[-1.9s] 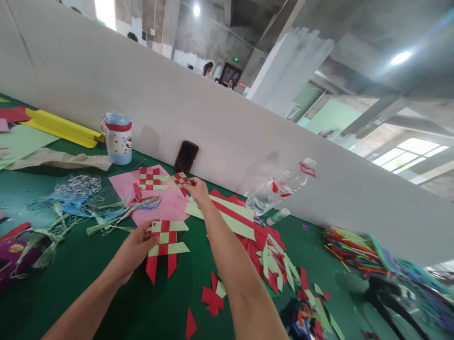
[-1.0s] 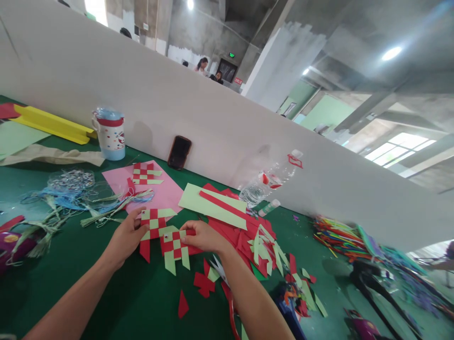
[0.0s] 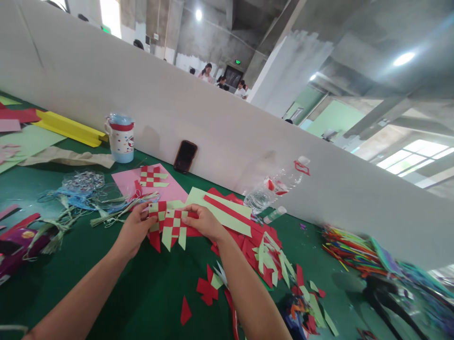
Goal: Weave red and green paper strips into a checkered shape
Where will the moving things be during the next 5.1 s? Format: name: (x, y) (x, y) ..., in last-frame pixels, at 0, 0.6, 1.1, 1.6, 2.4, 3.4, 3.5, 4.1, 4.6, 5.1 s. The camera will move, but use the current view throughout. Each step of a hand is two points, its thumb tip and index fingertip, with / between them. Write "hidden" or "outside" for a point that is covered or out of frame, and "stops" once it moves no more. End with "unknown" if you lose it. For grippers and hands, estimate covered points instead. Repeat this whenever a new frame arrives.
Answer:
red and green woven paper fish: (157, 216) (151, 208) (153, 205) (148, 201) (158, 207) (154, 195) (153, 194) (152, 191) stops
red and green woven paper fish: (175, 222) (163, 223) (165, 226) (163, 223) (166, 225) (159, 206) (159, 204) (154, 203) stops
red and green woven paper fish: (150, 176) (150, 176) (147, 175) (147, 179) (187, 176) (204, 204) (191, 212) (161, 212) (159, 212) (165, 209)
right hand: (179, 219)/(177, 213) (172, 202)/(170, 201) (145, 180)/(144, 172) (146, 181)/(141, 178) (188, 171)/(187, 173) (206, 198)/(203, 198) (194, 205)/(194, 205) (164, 206)/(166, 200) (160, 201)/(155, 197) (125, 192)/(126, 186)

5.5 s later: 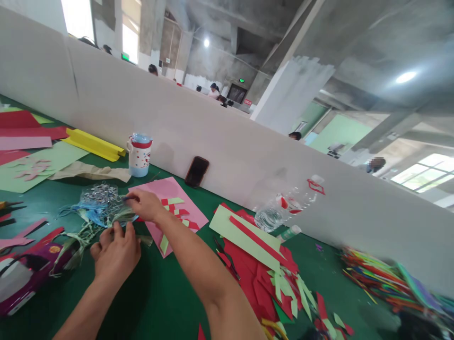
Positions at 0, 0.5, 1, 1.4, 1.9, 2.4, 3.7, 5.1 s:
red and green woven paper fish: (170, 204) (170, 204) (170, 204) (170, 204) (170, 204) (170, 204) (170, 204) (161, 199)
red and green woven paper fish: (168, 218) (168, 218) (168, 218) (168, 218) (168, 218) (168, 218) (174, 209) (170, 208)
red and green woven paper fish: (177, 221) (177, 221) (177, 221) (177, 221) (177, 221) (177, 221) (201, 229) (179, 222)
small red paper scrap: (146, 198) (146, 198) (146, 198) (147, 202) (217, 195) (269, 322) (272, 316) (268, 311)
red tassel: (136, 211) (131, 210) (123, 211) stops
left hand: (134, 238)/(129, 225) (136, 237)/(135, 225) (140, 237)/(140, 230) (143, 238)/(144, 235) (153, 241)/(160, 235) (165, 231)/(166, 218) (176, 241)/(179, 228) (168, 211)/(163, 204)
right hand: (128, 201)/(123, 198) (141, 216)/(142, 211) (136, 196)/(133, 194) (144, 198)/(149, 193) (210, 184)/(210, 190) (260, 307)/(253, 311) (261, 308)/(249, 309) (255, 307)/(248, 311)

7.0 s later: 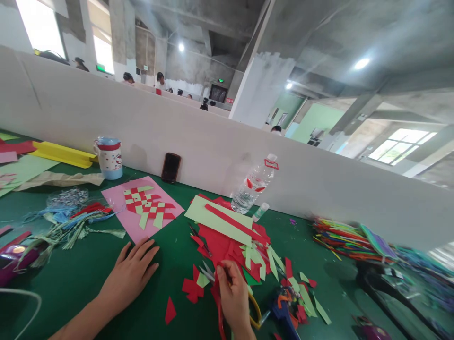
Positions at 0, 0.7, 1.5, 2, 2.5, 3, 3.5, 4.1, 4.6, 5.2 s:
red and green woven paper fish: (152, 211) (152, 211) hidden hidden hidden (157, 249) (155, 252) (158, 251) (165, 257) (165, 259)
red and yellow scissors: (216, 284) (216, 284) (216, 284) (216, 284) (222, 295) (221, 293) (223, 292) (218, 299) (211, 298) (209, 298)
right hand: (219, 263)/(216, 269) (220, 260)/(217, 260) (247, 300)/(235, 287) (286, 337)/(277, 322) (248, 324)/(239, 307) (234, 327)/(231, 286) (240, 324)/(228, 283) outside/(214, 290) (212, 339)/(204, 295) outside/(204, 299)

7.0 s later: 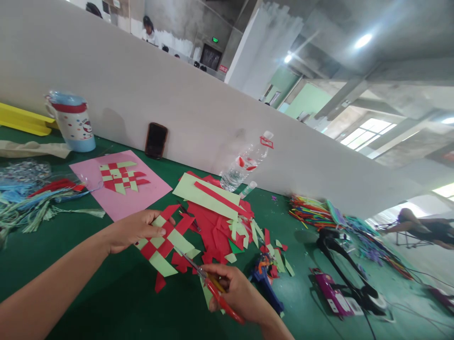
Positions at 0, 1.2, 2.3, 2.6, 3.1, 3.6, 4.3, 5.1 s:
red and green woven paper fish: (158, 240) (153, 228) (155, 236) (155, 236) (155, 235) (147, 230) (152, 240) (153, 243)
red and yellow scissors: (204, 275) (200, 274) (188, 263) (188, 262) (187, 262) (197, 257) (218, 262) (218, 262)
left hand: (172, 232)/(174, 226) (162, 215)/(162, 213) (160, 223)/(158, 219) (161, 224)/(157, 221) (160, 225)/(157, 221) (154, 221)/(149, 212) (161, 229)/(155, 222) (165, 238)/(154, 218)
right hand: (208, 311)/(196, 271) (193, 305)/(195, 262) (183, 294)/(184, 255) (184, 294)/(185, 254) (182, 295)/(184, 254) (198, 285)/(201, 246) (175, 233)/(176, 230) (171, 236)/(167, 240)

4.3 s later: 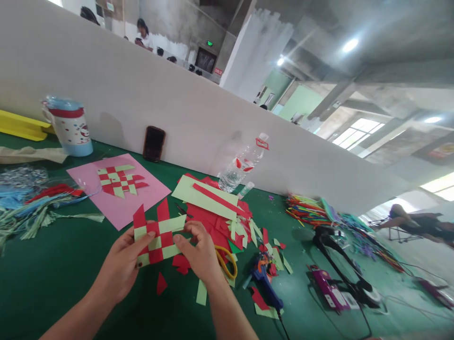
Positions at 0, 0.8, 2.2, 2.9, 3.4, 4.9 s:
red and green woven paper fish: (153, 242) (154, 246) hidden (126, 182) (121, 187) (121, 187)
red and yellow scissors: (223, 262) (223, 262) (223, 262) (223, 262) (218, 256) (232, 259)
left hand: (161, 231)/(155, 224) (166, 240)/(155, 220) unknown
right hand: (176, 234)/(176, 231) (171, 237)/(168, 242) (226, 248)/(219, 246) (252, 271)/(241, 282) (217, 277)/(216, 259) (208, 211)/(211, 204)

